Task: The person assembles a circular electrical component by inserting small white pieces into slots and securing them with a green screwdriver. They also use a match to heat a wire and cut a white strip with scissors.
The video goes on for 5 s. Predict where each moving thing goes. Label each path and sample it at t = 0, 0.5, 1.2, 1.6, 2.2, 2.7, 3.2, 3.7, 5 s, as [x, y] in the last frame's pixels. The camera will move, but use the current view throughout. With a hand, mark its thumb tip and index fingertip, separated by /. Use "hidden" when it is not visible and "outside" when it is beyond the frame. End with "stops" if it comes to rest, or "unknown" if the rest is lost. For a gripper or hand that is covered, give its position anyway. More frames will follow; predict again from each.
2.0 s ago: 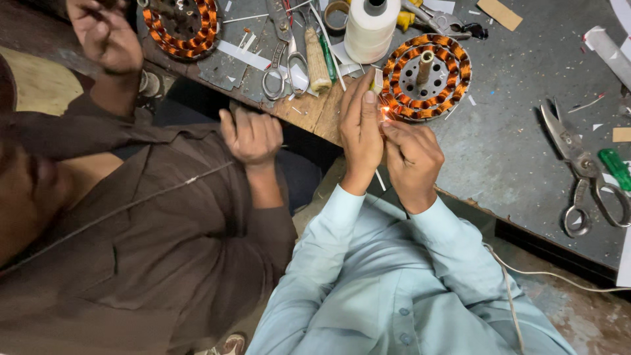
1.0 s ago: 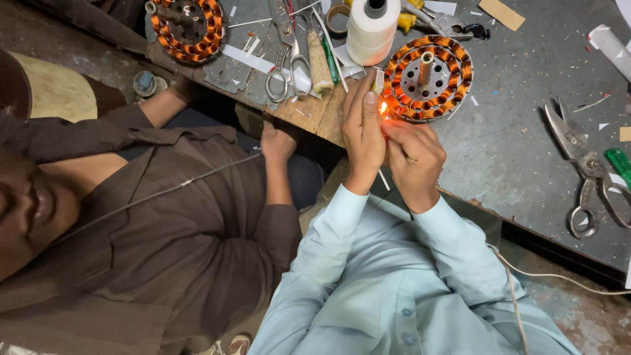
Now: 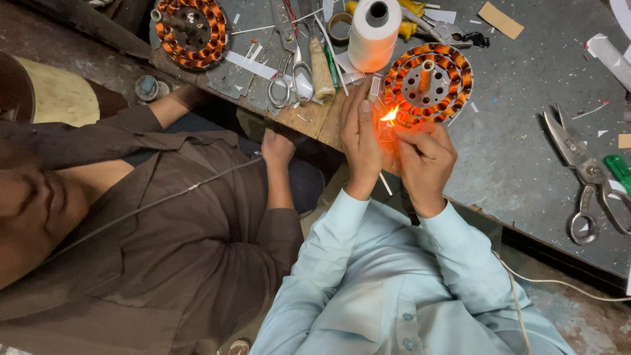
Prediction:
copper-wound circular stator: [428, 85] [428, 85] [428, 85] [428, 85] [442, 92] [520, 170] [513, 165] stops
yellow-labelled matchbox: [374, 89] [369, 87] [294, 101] [256, 35] [220, 73] [194, 100] stops
green screwdriver: [619, 173] [619, 173] [619, 173] [619, 173] [619, 173] [602, 177] [613, 257] [542, 234] [620, 168]
left hand: [364, 104]/[367, 80] [355, 110]/[355, 85] [294, 117]/[268, 109] [261, 72]/[242, 61] [458, 82]/[460, 64] [536, 195]/[557, 169] [460, 226]/[459, 182] [461, 220]/[466, 185] [449, 118]/[442, 114]
right hand: [403, 138]/[402, 130] [404, 139]/[404, 132] [337, 133]/[336, 112] [421, 209]/[421, 196] [526, 202]/[531, 196] [596, 201]/[606, 190] [590, 244]/[627, 241] [523, 230]/[545, 222] [506, 271]/[510, 269]

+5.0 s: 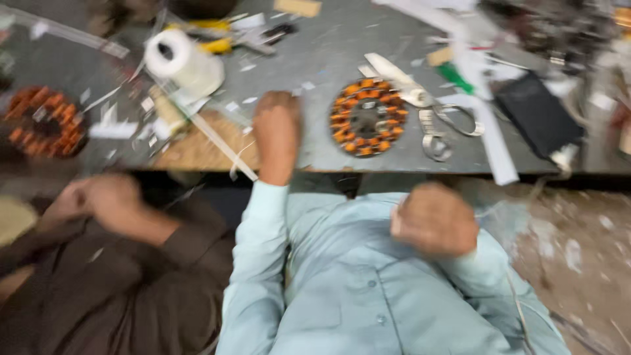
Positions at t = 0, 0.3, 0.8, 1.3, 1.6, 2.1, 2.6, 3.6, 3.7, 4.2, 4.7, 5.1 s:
large metal scissors: [418, 98] [418, 98] [418, 98] [418, 98] [433, 103] [440, 162] [332, 167] [356, 173] [359, 172] [358, 166] [349, 160] [346, 168]
thin white sleeve strip: hidden hidden hidden [449, 132] [402, 73] [344, 45] [298, 87] [318, 61] [321, 58] [318, 101] [308, 101] [301, 110]
short white sleeve piece: hidden [306, 102] [313, 130] [420, 161] hidden hidden hidden hidden hidden hidden [300, 149] hidden
left hand: [298, 100]/[293, 99] [306, 108]/[298, 101] [311, 134]/[312, 124] [417, 163]/[424, 153] [376, 138]/[381, 128] [314, 103]/[319, 99] [271, 131]/[273, 125] [306, 94]/[305, 92] [305, 91]/[305, 89] [299, 138]/[303, 129] [297, 138]/[303, 136] [287, 144]/[292, 139]
right hand: [398, 210]/[399, 208] [483, 111]/[483, 105] [508, 77]/[515, 76] [429, 155]/[429, 151] [456, 141]/[459, 127] [431, 197]/[442, 171] [341, 200]/[346, 197] [372, 212]/[376, 209] [376, 212]/[380, 209] [367, 204]/[369, 196] [350, 205]/[372, 189] [356, 206]/[366, 199]

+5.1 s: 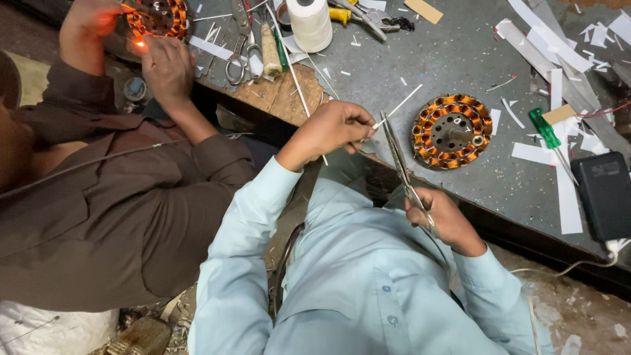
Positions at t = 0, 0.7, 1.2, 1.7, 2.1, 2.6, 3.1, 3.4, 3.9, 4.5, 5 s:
large metal scissors: [404, 177] [397, 179] [420, 186] [421, 175] [415, 178] [412, 178] [410, 180] [428, 196] [518, 167] [513, 164] [513, 164]
thin white sleeve strip: [398, 106] [392, 117] [403, 79] [410, 115] [403, 112] [399, 112] [395, 125] [387, 122] [373, 118] stops
short white sleeve piece: hidden hidden hidden [387, 136] [390, 127] [387, 125] [384, 129] [366, 96] [358, 114] hidden hidden
left hand: [370, 131]/[374, 128] [364, 121]/[365, 117] [388, 101]/[387, 99] [391, 125]/[393, 126] [386, 132]/[389, 132] [383, 128]/[385, 128] [378, 132]/[381, 131] [364, 103]/[363, 101] [359, 118]/[355, 114] [420, 198]/[425, 188] [376, 160]/[379, 154]
right hand: [402, 215]/[410, 213] [405, 208]/[413, 219] [422, 226]/[426, 227] [407, 212]/[425, 209] [410, 217]/[420, 213] [408, 219]/[420, 215] [410, 217]/[420, 223] [435, 232]/[439, 232] [509, 211]/[522, 199] [423, 222]/[418, 218] [418, 191]/[423, 186]

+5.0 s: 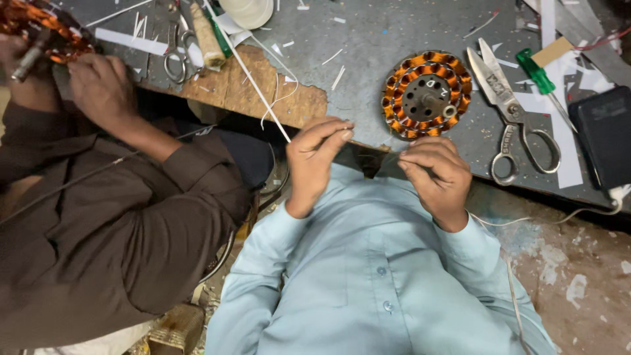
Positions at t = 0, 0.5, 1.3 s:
short white sleeve piece: hidden [355, 132] [384, 160]
left hand: [348, 134]/[351, 125] [348, 134]/[357, 123] [378, 163]/[385, 155]

